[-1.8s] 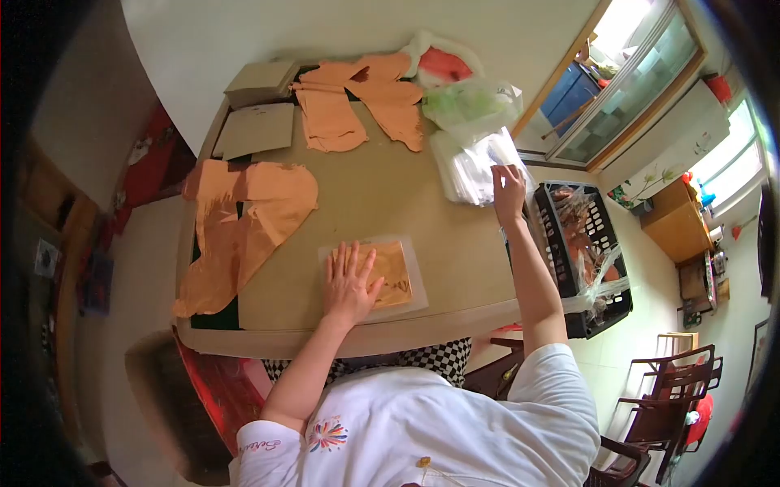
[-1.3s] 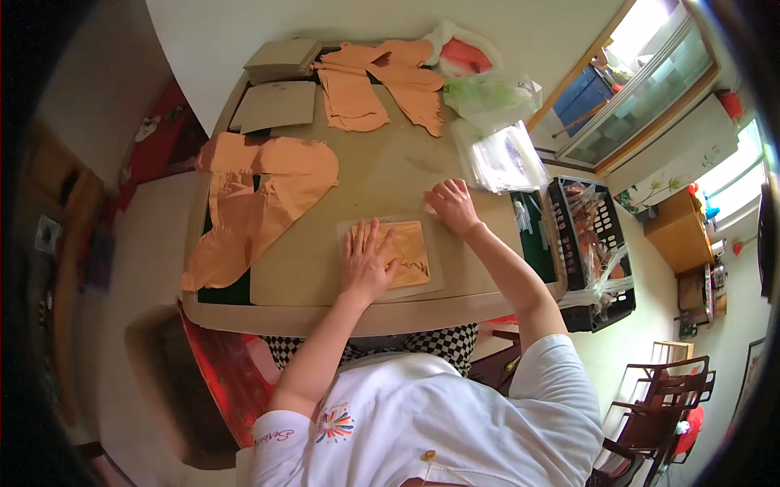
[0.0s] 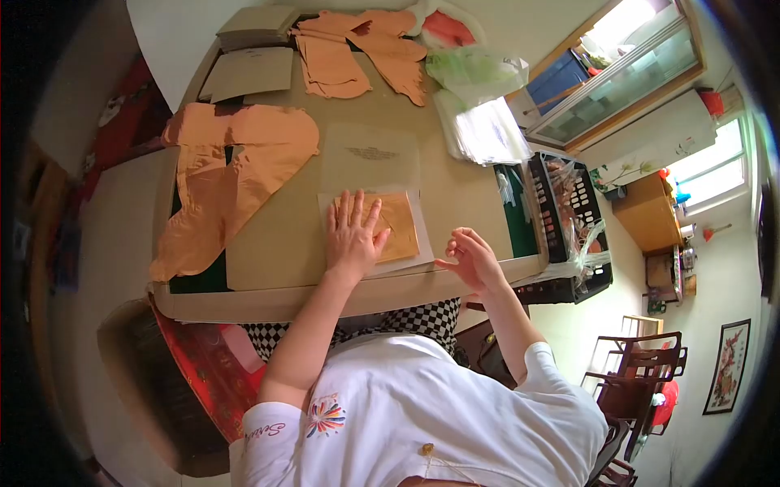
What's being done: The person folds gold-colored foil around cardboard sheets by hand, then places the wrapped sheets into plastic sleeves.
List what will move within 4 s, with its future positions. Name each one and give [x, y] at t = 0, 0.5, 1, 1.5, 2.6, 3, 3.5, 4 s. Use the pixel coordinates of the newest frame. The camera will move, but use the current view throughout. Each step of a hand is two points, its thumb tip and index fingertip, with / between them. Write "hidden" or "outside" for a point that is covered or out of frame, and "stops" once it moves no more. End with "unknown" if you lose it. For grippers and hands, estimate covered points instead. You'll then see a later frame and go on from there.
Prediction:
folded gold foil on cardboard sheet: [380, 229] [380, 228] [385, 235] [390, 238] [389, 242] [392, 244] stops
right hand: [459, 235]/[454, 233] [427, 234]/[421, 232] [418, 238]/[416, 235] [427, 244]/[423, 242] [424, 245]/[422, 241] [427, 249]/[424, 246] stops

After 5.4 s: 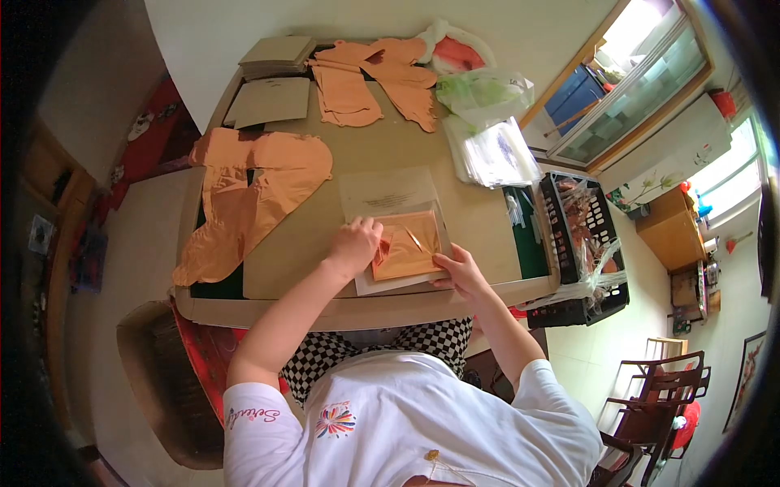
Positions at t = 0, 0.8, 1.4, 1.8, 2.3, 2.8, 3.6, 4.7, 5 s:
folded gold foil on cardboard sheet: [403, 247] [397, 246] [396, 232] [398, 232] [402, 225] [402, 223] [404, 222] [403, 217] [398, 215]
clear plastic sleeve with printed text: [390, 207] [385, 213] [396, 209] [398, 210] [399, 206] [401, 205] [407, 202] [404, 199] [395, 202]
left hand: [370, 235]/[369, 232] [391, 237]/[392, 226] [355, 241]/[356, 245] [362, 251]/[367, 261] [373, 255]/[378, 253] [378, 254]/[380, 244] [370, 242]/[369, 232] [364, 231]/[356, 221] [389, 221]/[389, 218]
right hand: [435, 254]/[432, 249] [437, 255]/[436, 259] [446, 251]/[445, 256] [418, 271]/[421, 253] [393, 271]/[392, 241] [397, 259]/[391, 240] [398, 257]/[393, 241] [412, 244]/[406, 233] [413, 246]/[406, 233]

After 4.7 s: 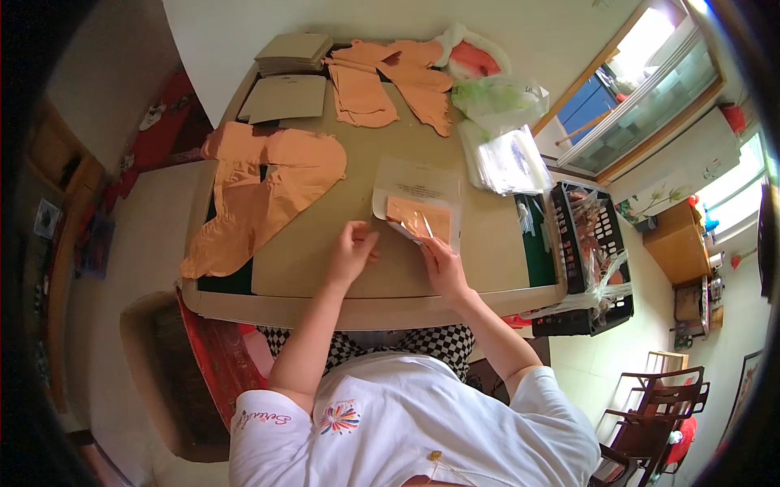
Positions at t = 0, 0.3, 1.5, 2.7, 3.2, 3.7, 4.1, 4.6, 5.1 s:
clear plastic sleeve with printed text: [418, 202] [409, 205] [401, 224] [412, 228] stops
left hand: [377, 232]/[368, 222] [402, 224]/[401, 220] [399, 266]/[403, 242] [403, 249]/[407, 237] [406, 249]/[414, 235] [409, 258]/[416, 242] [402, 253]/[410, 234] [403, 254]/[413, 238] [413, 267]/[416, 243]
right hand: [424, 247]/[418, 236] [425, 249]/[419, 237] [416, 287]/[407, 270] [438, 278]/[436, 263] [400, 275]/[403, 258] [486, 271]/[484, 263] [404, 296]/[401, 270] [406, 287]/[404, 268] [545, 215]/[549, 212]

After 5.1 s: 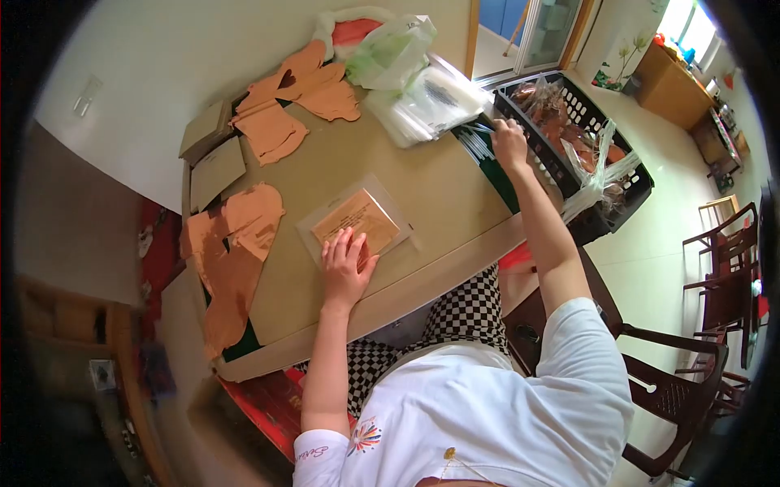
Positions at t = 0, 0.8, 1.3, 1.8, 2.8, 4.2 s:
thin white straw: [490, 121] [399, 256] [387, 244] hidden hidden hidden
right hand: [494, 133]/[496, 127] [418, 256]/[416, 250] [397, 248]/[400, 246] [418, 242]/[422, 238] [419, 249]/[406, 233] [414, 229]/[423, 228]

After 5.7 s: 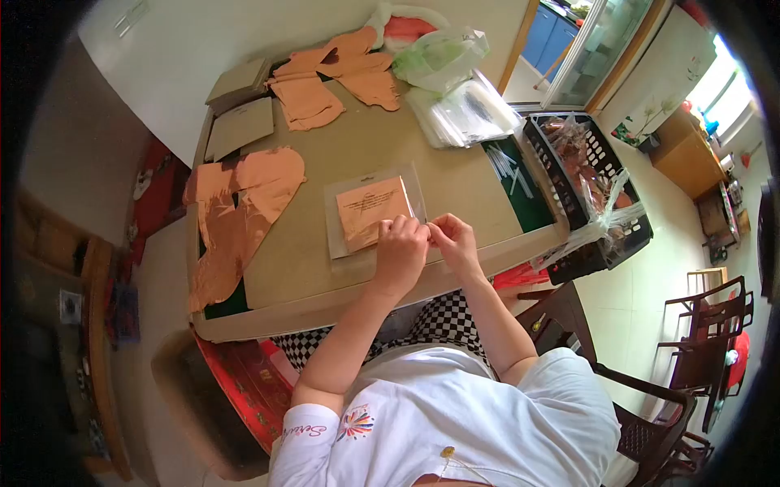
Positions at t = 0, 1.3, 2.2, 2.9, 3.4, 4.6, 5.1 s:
left hand: [428, 241]/[425, 238] [425, 243]/[421, 243] [428, 244]/[425, 241] [428, 246]/[426, 244] [432, 243]/[428, 239] [178, 241]/[179, 242] [152, 260]/[150, 256]
right hand: [428, 223]/[428, 228] [432, 222]/[433, 227] [429, 227]/[430, 231] [431, 226]/[432, 230] [431, 224]/[432, 228] [447, 228]/[448, 233] [448, 232]/[443, 228]

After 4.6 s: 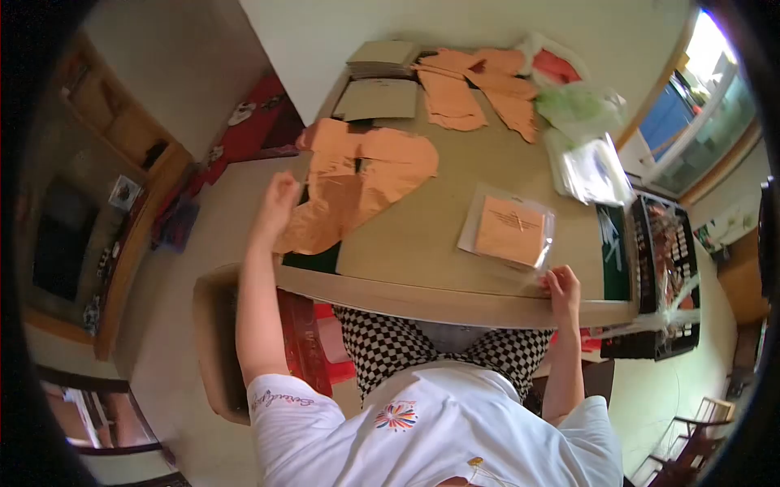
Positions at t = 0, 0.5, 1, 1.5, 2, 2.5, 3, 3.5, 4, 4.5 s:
folded gold foil on cardboard sheet: [509, 231] [509, 231] [509, 231] [509, 231] [523, 247] [531, 248] [541, 246] [546, 238] stops
clear plastic sleeve with printed text: [508, 229] [508, 229] [508, 229] [511, 239] [525, 244] [536, 244] [550, 241] [561, 232] stops
thin white straw: hidden hidden hidden hidden [612, 255] [554, 285] [546, 278] [600, 264] [620, 258] [620, 258]
left hand: [297, 182]/[295, 183] [248, 187]/[247, 182] [461, 281]/[467, 257] [468, 278]/[469, 271] [506, 282]/[511, 260] [511, 288]/[515, 260] [508, 287]/[514, 261] [499, 289]/[509, 267] [480, 298]/[483, 276] [478, 295]/[480, 271]
right hand: [549, 271]/[548, 276] [548, 275]/[545, 270] [541, 278]/[541, 271] [555, 274]/[556, 270] [608, 254]/[613, 259] [555, 297]/[557, 294] [535, 287]/[538, 285] [588, 284]/[589, 273] [547, 285]/[546, 277] [548, 275]/[554, 264]

